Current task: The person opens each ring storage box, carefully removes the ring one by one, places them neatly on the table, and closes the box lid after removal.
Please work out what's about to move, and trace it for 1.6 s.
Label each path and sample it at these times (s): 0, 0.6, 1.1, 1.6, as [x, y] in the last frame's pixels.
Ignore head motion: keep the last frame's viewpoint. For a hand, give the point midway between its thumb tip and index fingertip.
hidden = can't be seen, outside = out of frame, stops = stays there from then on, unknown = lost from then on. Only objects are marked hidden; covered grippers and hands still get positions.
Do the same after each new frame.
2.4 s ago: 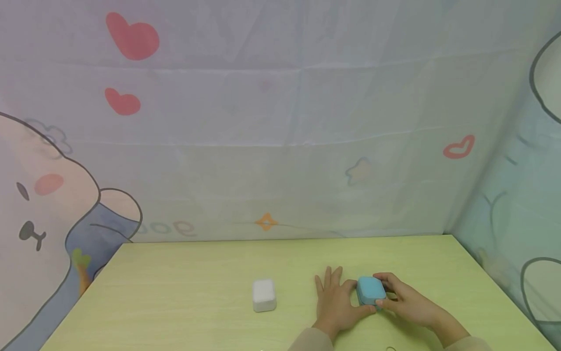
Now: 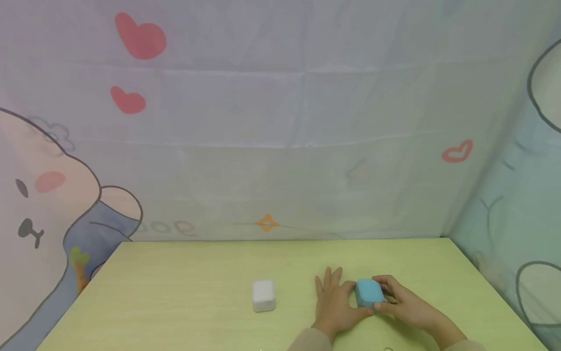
left hand: [359, 290] [360, 290] [360, 290] [350, 279]

